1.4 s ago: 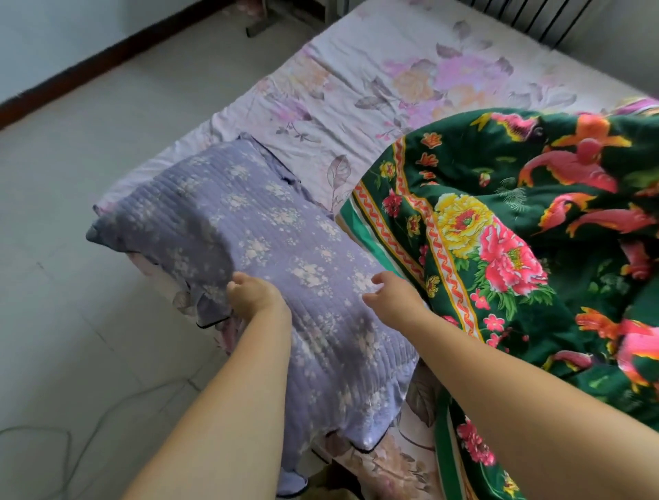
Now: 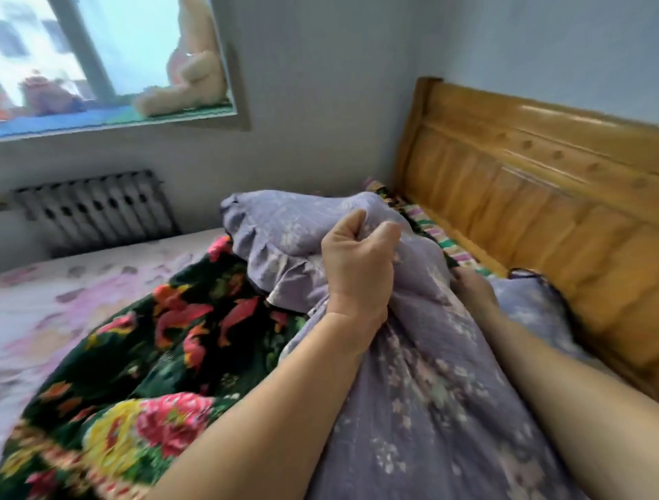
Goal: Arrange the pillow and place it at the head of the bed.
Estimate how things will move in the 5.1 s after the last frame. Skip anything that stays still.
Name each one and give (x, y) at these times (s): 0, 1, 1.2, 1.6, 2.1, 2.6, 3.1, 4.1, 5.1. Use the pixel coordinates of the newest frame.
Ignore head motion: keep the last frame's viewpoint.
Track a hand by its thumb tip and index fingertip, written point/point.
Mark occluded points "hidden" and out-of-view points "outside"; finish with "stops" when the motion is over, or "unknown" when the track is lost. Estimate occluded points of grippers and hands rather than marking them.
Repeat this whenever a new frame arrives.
purple floral pillow: (402, 340) (273, 277) stops
green quilt with fish and flowers: (191, 350) (191, 350) (191, 350) (191, 350) (191, 350) (177, 413) (152, 411) (235, 342) (235, 342)
left hand: (387, 231)/(383, 236) (193, 438)/(198, 438) outside outside outside outside outside outside unknown
right hand: (440, 262)/(441, 289) (237, 384)/(245, 413) (180, 447)/(199, 466) outside outside outside outside outside outside

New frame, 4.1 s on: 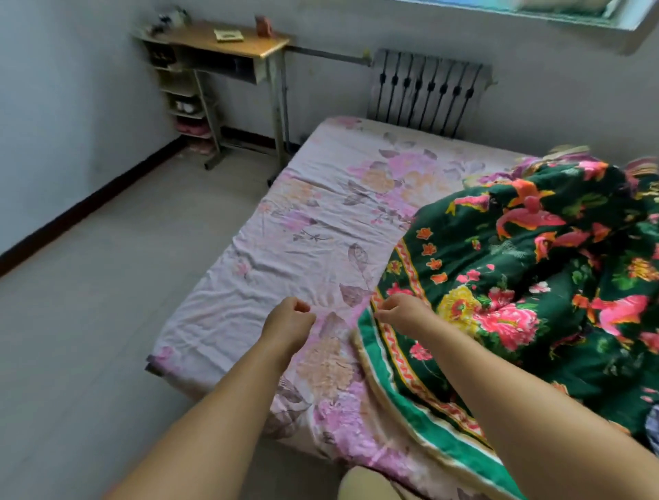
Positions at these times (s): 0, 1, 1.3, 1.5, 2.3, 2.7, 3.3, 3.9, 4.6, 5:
green quilt with fish and flowers: (551, 283) (551, 283) (551, 283) (551, 283) (551, 283) (551, 283) (551, 283) (551, 283) (551, 283) (515, 171)
left hand: (310, 314)/(311, 306) (138, 234)/(139, 231) (152, 216)/(152, 215) (137, 196)/(140, 198) (225, 127)/(227, 129) (280, 99)/(280, 98) (328, 86)/(328, 87) (387, 68)/(387, 71) (433, 149)/(445, 153) (430, 176)/(445, 182)
right hand: (375, 313)/(384, 325) (206, 254)/(207, 260) (214, 239)/(215, 243) (203, 240)/(201, 242) (257, 174)/(252, 171) (303, 147)/(301, 145) (338, 122)/(335, 120) (394, 99)/(393, 94) (446, 153)/(447, 158) (464, 182)/(476, 181)

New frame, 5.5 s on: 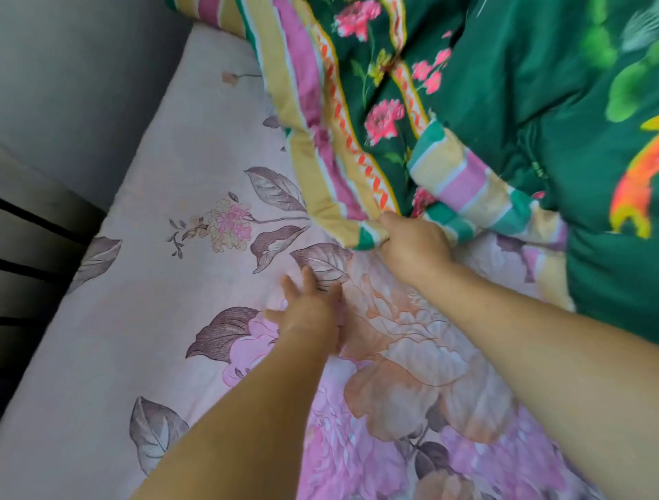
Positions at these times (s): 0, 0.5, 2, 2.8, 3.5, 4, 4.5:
green quilt with fish and flowers: (525, 113) (641, 109) hidden hidden hidden hidden hidden
left hand: (339, 343)/(340, 286) (596, 447)/(462, 286) unknown
right hand: (385, 236)/(382, 220) (433, 267)/(424, 248) unknown

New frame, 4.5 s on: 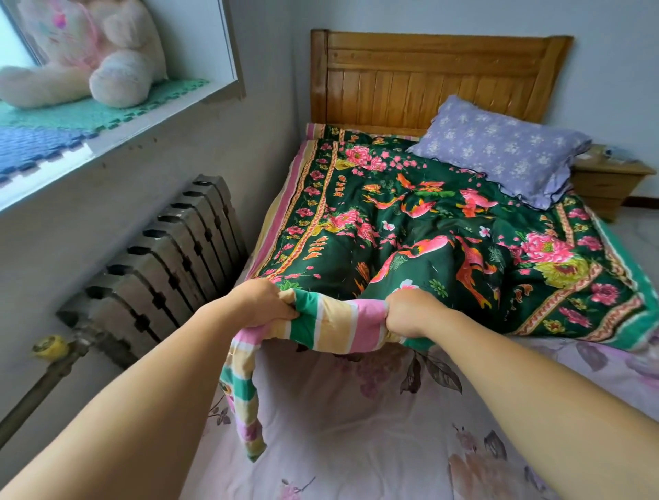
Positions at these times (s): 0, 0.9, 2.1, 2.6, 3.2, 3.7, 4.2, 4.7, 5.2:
green quilt with fish and flowers: (427, 235) (406, 258) (396, 256) (390, 258) (392, 266) (411, 282) (411, 282) (412, 288) (438, 269)
left hand: (298, 310)/(278, 313) (206, 410)/(185, 406) (164, 436)/(149, 418) (110, 398)/(107, 402) (171, 432)/(204, 408) (341, 391)/(349, 380) (461, 387)/(439, 354) (431, 376)/(425, 344) (582, 355)/(510, 297)
right hand: (397, 320)/(396, 325) (347, 423)/(345, 430) (332, 397)/(322, 392) (322, 423)/(313, 417) (280, 438)/(283, 417) (439, 360)/(434, 366) (475, 359)/(481, 372) (462, 332)/(470, 338) (554, 284)/(555, 285)

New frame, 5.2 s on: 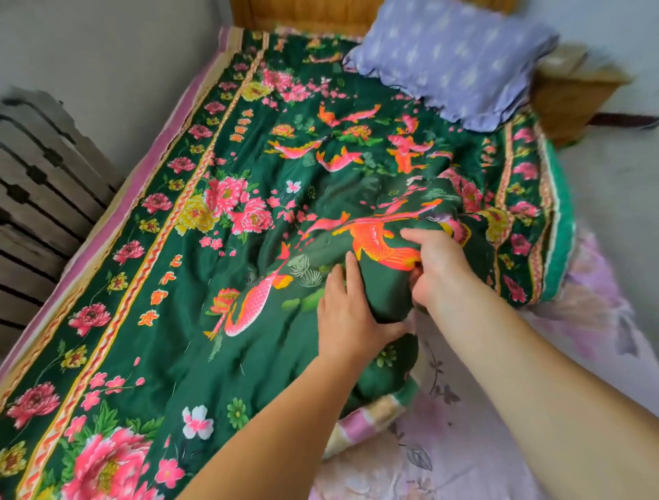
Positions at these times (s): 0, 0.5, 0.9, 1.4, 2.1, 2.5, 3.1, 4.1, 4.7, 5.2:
green quilt with fish and flowers: (314, 211) (337, 206) (355, 207) (361, 211) (362, 228) (363, 236) (355, 221) (402, 262) (424, 270) (409, 262)
left hand: (411, 324)/(347, 252) (406, 276)/(390, 273) (428, 290)/(420, 287) (435, 296)/(430, 296) (542, 424)/(491, 294) (515, 417)/(483, 402) (444, 403)/(410, 359) outside/(596, 481) outside (553, 453)/(525, 448)
right hand: (392, 235)/(392, 237) (431, 298)/(419, 274) (428, 316)/(417, 288) (446, 354)/(431, 312) (488, 361)/(503, 374) (511, 377)/(490, 345) (500, 317)/(483, 303) outside/(629, 431) outside/(641, 444) (651, 402)/(648, 361)

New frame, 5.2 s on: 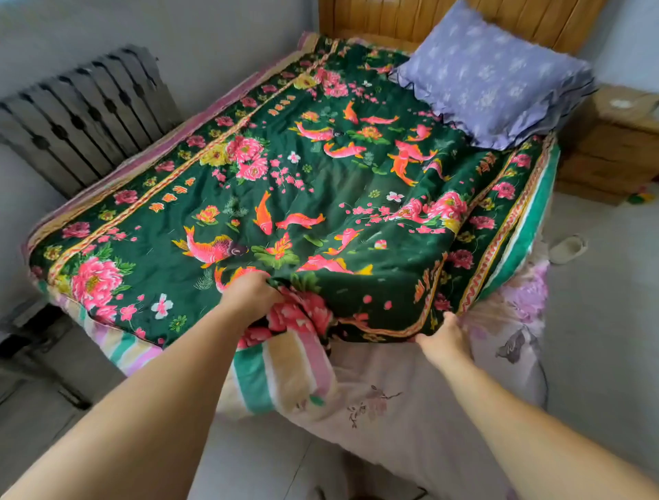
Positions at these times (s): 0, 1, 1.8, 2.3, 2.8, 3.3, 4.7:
green quilt with fish and flowers: (304, 196) (305, 225) (311, 231) (311, 215) (371, 228) (467, 261) (601, 207)
left hand: (279, 294)/(272, 292) (348, 360)/(334, 337) (349, 344)/(355, 332) (376, 366)/(389, 353) (646, 409)/(538, 312) outside outside
right hand: (417, 334)/(443, 314) (335, 232)/(334, 230) (362, 354)/(367, 346) (488, 300)/(479, 298) (568, 318)/(566, 319) outside outside

